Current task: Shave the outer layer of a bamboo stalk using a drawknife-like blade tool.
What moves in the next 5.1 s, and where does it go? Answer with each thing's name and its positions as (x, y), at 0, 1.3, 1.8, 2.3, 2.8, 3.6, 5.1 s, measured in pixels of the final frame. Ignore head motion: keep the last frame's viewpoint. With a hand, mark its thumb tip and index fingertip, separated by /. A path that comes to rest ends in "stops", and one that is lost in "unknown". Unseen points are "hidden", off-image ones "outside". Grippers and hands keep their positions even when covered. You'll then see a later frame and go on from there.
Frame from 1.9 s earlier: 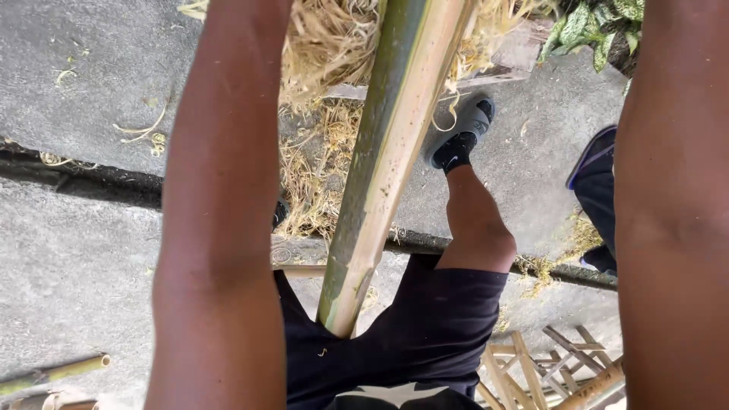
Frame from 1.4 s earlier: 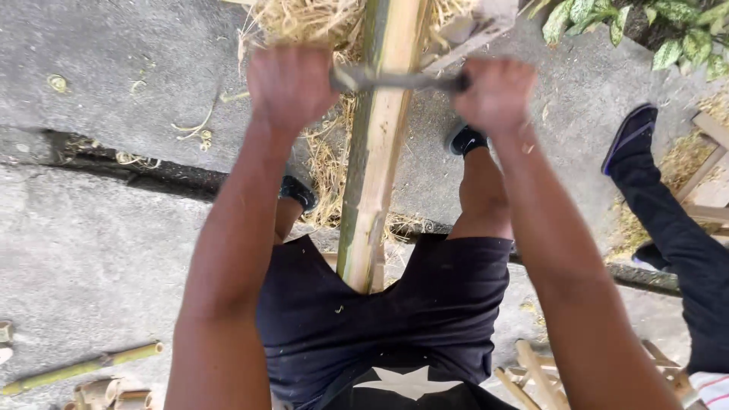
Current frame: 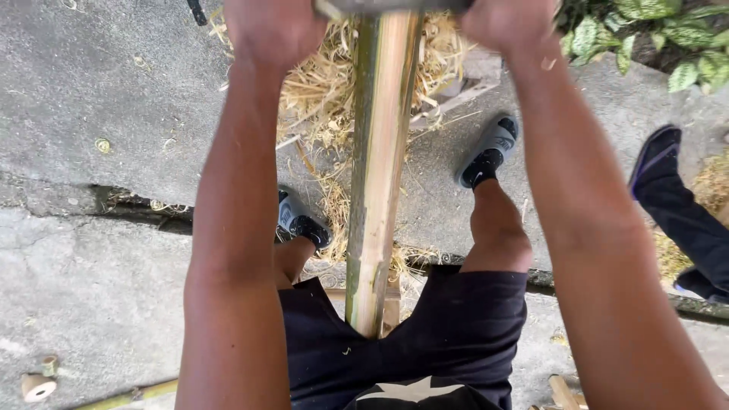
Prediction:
long machete blade with black handle: (387, 3) (384, 11) (356, 156) (361, 188) (360, 182) (360, 141) hidden
left hand: (316, 26)/(295, 39) (317, 18)/(306, 16) (320, 141)/(306, 146) (319, 166)/(314, 172) (318, 157)/(311, 167) (329, 125)/(308, 139) (319, 17)/(306, 21)
right hand: (452, 24)/(468, 20) (450, 18)/(455, 20) (410, 164)/(410, 173) (402, 196)/(404, 198) (402, 186)/(404, 194) (409, 147)/(409, 156) (436, 11)/(456, 2)

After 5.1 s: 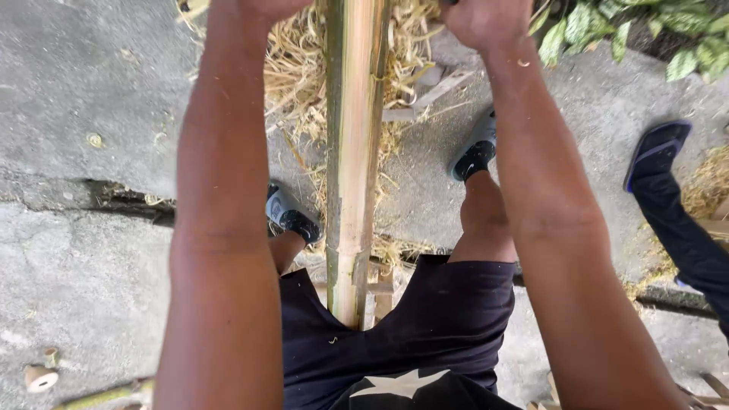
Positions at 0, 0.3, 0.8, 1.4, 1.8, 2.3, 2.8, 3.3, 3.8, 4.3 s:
long machete blade with black handle: hidden (370, 129) (371, 187) (410, 12) (388, 15) (363, 104) (368, 91) (389, 67) (400, 62) (410, 28)
thick, partly shaved green bamboo stalk: (354, 125) (354, 125) (354, 125) (354, 125) (382, 131) (383, 118) (390, 116) (395, 109) (409, 113) (405, 117)
left hand: (301, 29)/(287, 35) (316, 124)/(296, 125) (318, 190)/(312, 189) (351, 14)/outside (386, 214)/(371, 184) (405, 214)/(357, 187) (410, 207)/(357, 183) (417, 197)/(368, 173) (408, 188)/(379, 152) (355, 38)/(334, 16)
right hand: (437, 15)/(460, 4) (417, 136)/(435, 137) (424, 183)/(439, 185) (488, 9)/(503, 13) (463, 33)/(484, 48) (404, 129)/(437, 125) (409, 137)/(429, 132) (412, 110)/(436, 119) (431, 112)/(457, 114) (463, 55)/(490, 54)

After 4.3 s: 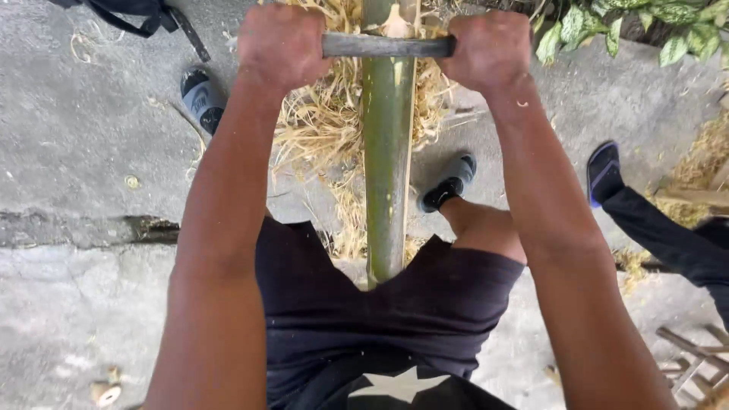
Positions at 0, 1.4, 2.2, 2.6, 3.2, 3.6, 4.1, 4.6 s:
long machete blade with black handle: (382, 47) (383, 137) (374, 53) (372, 137) (367, 175) (372, 104) (377, 98) (363, 179)
left hand: (331, 61)/(309, 43) (349, 120)/(317, 116) (318, 84)/(305, 72) (322, 129)/(302, 135) (321, 156)/(308, 170) (319, 93)/(299, 105) (325, 95)/(311, 95) (313, 170)/(302, 175)
right hand: (437, 66)/(463, 63) (437, 148)/(449, 126) (428, 78)/(452, 82) (429, 138)/(447, 133) (428, 166)/(437, 177) (430, 105)/(444, 121) (420, 107)/(442, 122) (411, 189)/(423, 191)

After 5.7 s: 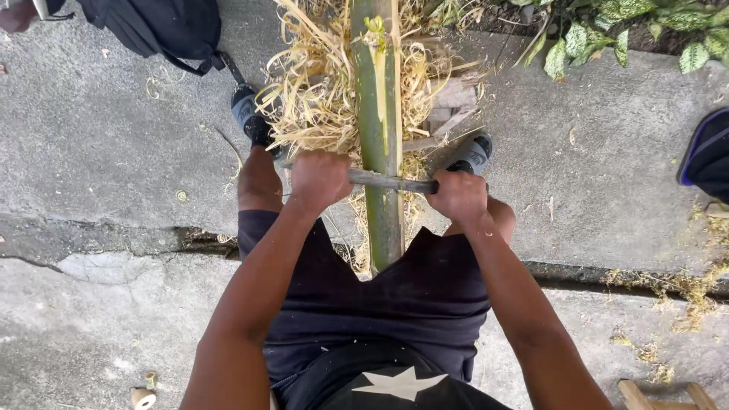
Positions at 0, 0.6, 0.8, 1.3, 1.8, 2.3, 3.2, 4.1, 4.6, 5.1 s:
long machete blade with black handle: (385, 181) (374, 26) (377, 74) (379, 91) (377, 125) (380, 118) (378, 62) (377, 49) (380, 58) (389, 84)
left hand: (342, 175)/(335, 174) (331, 30)/(326, 26) (331, 73)/(319, 73) (332, 88)/(322, 91) (328, 117)/(321, 123) (336, 116)/(326, 122) (332, 58)/(327, 58) (324, 39)/(314, 38) (327, 41)/(321, 50) (341, 71)/(329, 77)
right hand: (432, 191)/(438, 185) (425, 47)/(445, 60) (426, 79)/(443, 83) (430, 102)/(442, 102) (426, 132)/(436, 127) (421, 124)/(440, 122) (428, 64)/(448, 66) (438, 71)/(443, 82) (439, 51)/(452, 62) (442, 77)/(458, 91)

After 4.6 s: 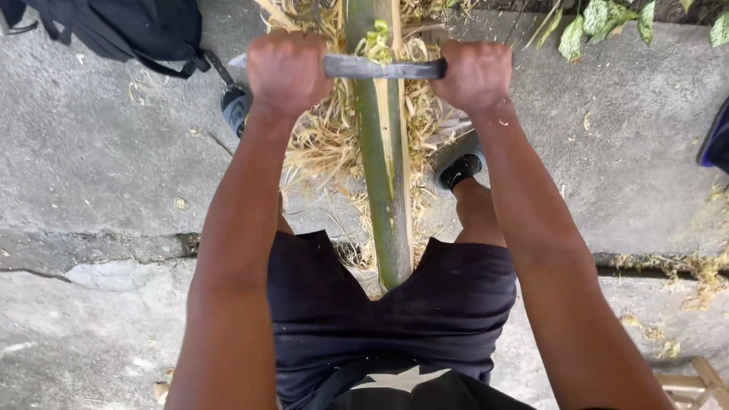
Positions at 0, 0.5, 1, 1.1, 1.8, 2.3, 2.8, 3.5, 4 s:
long machete blade with black handle: (376, 68) (388, 96) (388, 139) (378, 71) (382, 71) (376, 57) outside (353, 87) outside
left hand: (317, 54)/(310, 65) (334, 85)/(322, 93) (337, 117)/(323, 129) (322, 79)/(308, 62) (333, 68)/(314, 58) (310, 54)/(300, 53) outside (300, 79)/(294, 80) (293, 7)/outside
right hand: (441, 56)/(455, 67) (445, 84)/(463, 99) (450, 123)/(461, 139) (445, 69)/(471, 82) (439, 54)/(466, 72) (446, 66)/(463, 57) outside (418, 95)/(432, 92) (423, 11)/(434, 6)

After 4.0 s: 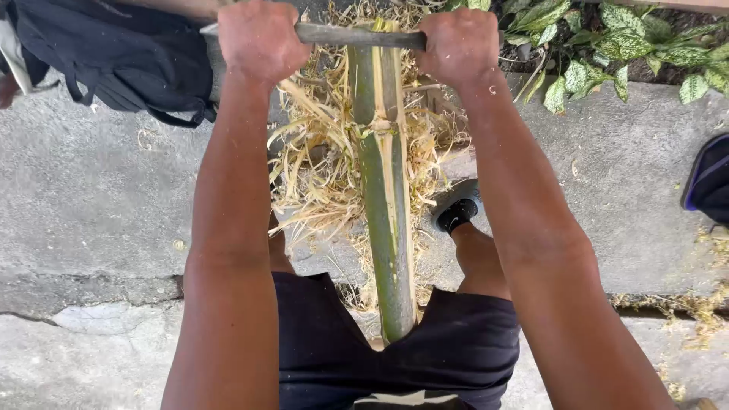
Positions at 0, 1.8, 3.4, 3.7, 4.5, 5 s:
long machete blade with black handle: (355, 36) (355, 47) (358, 10) (368, 94) (373, 118) (352, 57)
left hand: (300, 44)/(288, 33) (303, 58)/(296, 52) (303, 30)/(294, 29) (308, 78)/(296, 90) (316, 121)/(308, 122) (299, 57)/(294, 54)
right hand: (418, 50)/(427, 46) (424, 56)/(434, 46) (426, 24)/(443, 11) (427, 95)/(445, 99) (435, 109)/(446, 111) (419, 57)/(433, 60)

